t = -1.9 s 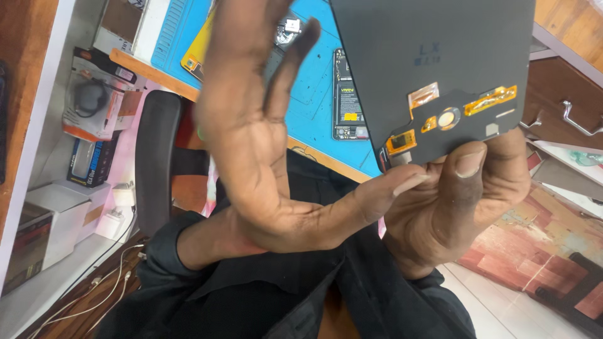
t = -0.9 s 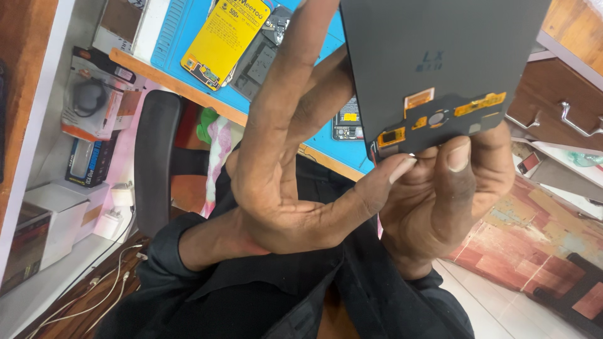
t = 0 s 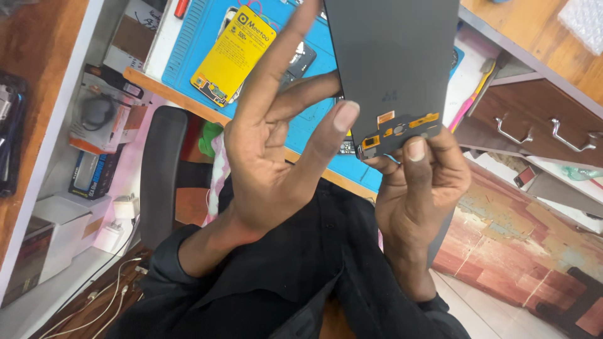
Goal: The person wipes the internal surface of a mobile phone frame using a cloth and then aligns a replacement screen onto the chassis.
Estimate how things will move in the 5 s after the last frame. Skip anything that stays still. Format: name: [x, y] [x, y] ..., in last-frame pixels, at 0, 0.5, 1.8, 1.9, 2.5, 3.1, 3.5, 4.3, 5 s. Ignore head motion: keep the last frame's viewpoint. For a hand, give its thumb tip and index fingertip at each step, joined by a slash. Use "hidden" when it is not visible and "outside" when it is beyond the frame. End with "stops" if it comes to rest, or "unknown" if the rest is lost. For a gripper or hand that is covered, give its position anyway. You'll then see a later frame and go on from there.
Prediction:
dark grey replacement screen: [394, 47] [387, 41] [384, 45] [383, 47] [379, 48] [378, 50] [379, 51] [371, 50] [335, 68]
left hand: [349, 118]/[307, 25] [349, 113]/[332, 46] [377, 140]/[306, 17] [373, 142]/[307, 21] [375, 137]/[305, 21] [376, 142]/[306, 14] [374, 142]/[305, 18] [368, 136]/[293, 22] [271, 93]/[282, 29]
right hand: [417, 142]/[409, 124] [405, 139]/[397, 124] [385, 144]/[403, 120] [385, 144]/[405, 121] [384, 145]/[405, 121] [381, 148]/[397, 123] [381, 148]/[395, 126] [392, 140]/[400, 111] [376, 144]/[374, 121]

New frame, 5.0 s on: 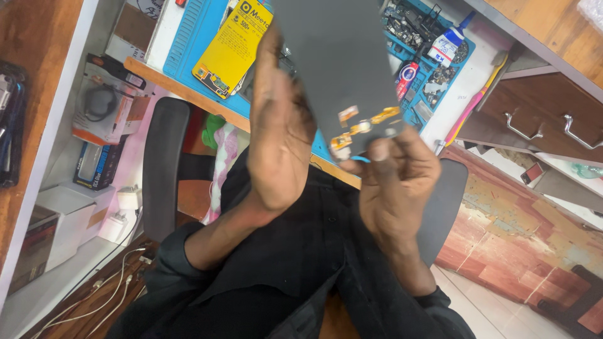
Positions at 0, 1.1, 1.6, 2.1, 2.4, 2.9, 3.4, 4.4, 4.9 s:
dark grey replacement screen: [337, 61] [344, 95] [372, 130] [254, 29] [273, 46] [246, 32] [329, 124] [375, 99] [375, 99]
left hand: [271, 87]/[283, 20] [273, 81]/[377, 80] [272, 81]/[431, 83] [242, 60]/[245, 22] [252, 41]/[273, 31] [239, 19]/[243, 7] [336, 113]/[326, 87] [236, 107]/[322, 90] [238, 89]/[312, 79]
right hand: [379, 140]/[377, 116] [386, 123]/[351, 118] [379, 129]/[348, 112] [427, 141]/[413, 107] [482, 114]/[356, 105] [499, 113]/[346, 69] [475, 193]/[319, 145] [338, 137]/[301, 150] [522, 91]/[528, 83]

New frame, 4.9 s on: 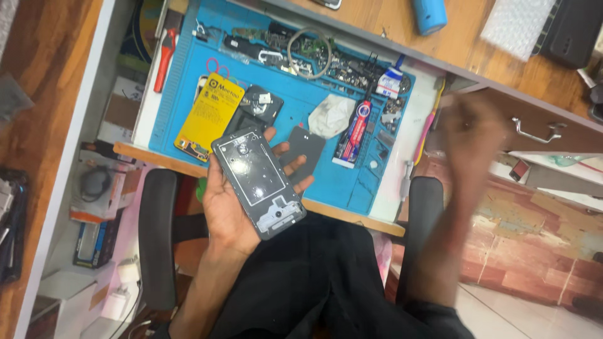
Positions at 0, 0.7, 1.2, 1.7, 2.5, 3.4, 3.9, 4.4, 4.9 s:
left hand: [208, 151]/[270, 130] [213, 137]/[268, 116] [221, 135]/[275, 115] [228, 129]/[284, 112] [251, 132]/[307, 120] [250, 133]/[303, 122] [256, 134]/[307, 124] [261, 133]/[312, 124] [261, 131]/[314, 121]
right hand: [454, 104]/[458, 96] outside unknown

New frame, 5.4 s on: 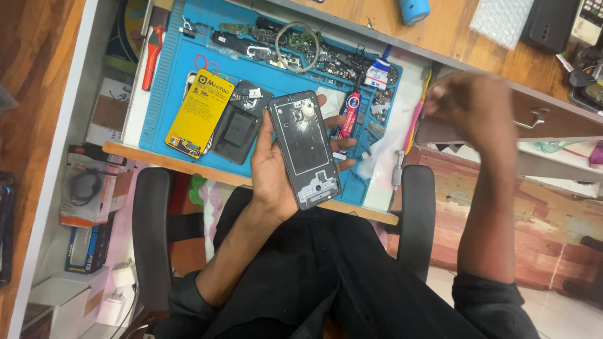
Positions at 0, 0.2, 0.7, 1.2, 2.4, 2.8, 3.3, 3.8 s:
left hand: [261, 112]/[322, 96] [245, 116]/[304, 99] [235, 117]/[294, 98] [219, 107]/[294, 87] [186, 110]/[281, 68] [177, 109]/[293, 72] [179, 123]/[302, 84] [177, 124]/[288, 87]
right hand: [438, 87]/[434, 91] [395, 139]/[391, 125] [400, 142]/[396, 145] [345, 191]/[352, 181] [438, 161]/[418, 145] [436, 206]/[423, 204] [404, 244]/[414, 233] [355, 256]/[347, 231]

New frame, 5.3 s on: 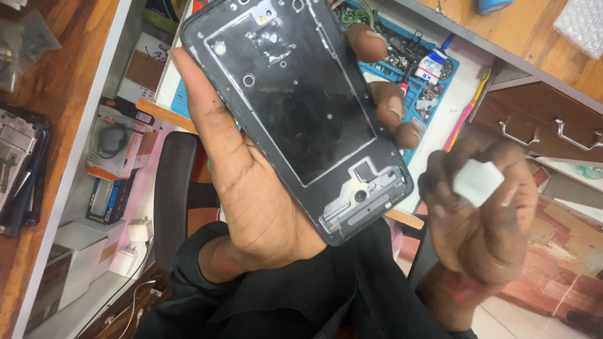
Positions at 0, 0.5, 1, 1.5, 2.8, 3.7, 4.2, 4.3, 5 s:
left hand: [177, 71]/[318, 45] [194, 80]/[345, 60] [203, 101]/[351, 48] [373, 235]/[375, 169] [393, 249]/[421, 222] [373, 194]/[387, 176] [381, 187]/[378, 157] [379, 189]/[375, 161] [366, 191]/[365, 157]
right hand: [510, 199]/[478, 196] [432, 203]/[454, 195] [445, 228]/[457, 220] [454, 189]/[473, 188] [489, 307]/[506, 291] [442, 159]/[452, 154] [420, 150]/[434, 144] [414, 149]/[429, 144] [386, 202]/[380, 169]

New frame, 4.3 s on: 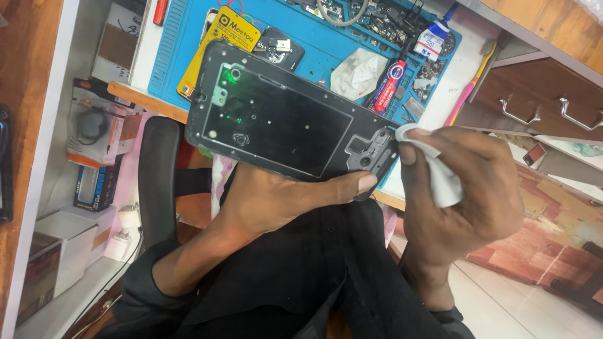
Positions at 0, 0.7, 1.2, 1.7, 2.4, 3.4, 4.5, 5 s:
left hand: [365, 187]/[361, 154] [353, 187]/[351, 148] [339, 162]/[335, 143] [339, 158]/[336, 136] [331, 147]/[330, 122] [246, 139]/[233, 127] [165, 89]/[181, 36] [141, 64]/outside
right hand: [406, 138]/[422, 134] [374, 198]/[366, 164] [380, 174]/[351, 148] [373, 146]/[377, 129] [348, 150]/[343, 131] [379, 113]/[374, 115] [392, 90]/[412, 53] [425, 119]/[504, 88]

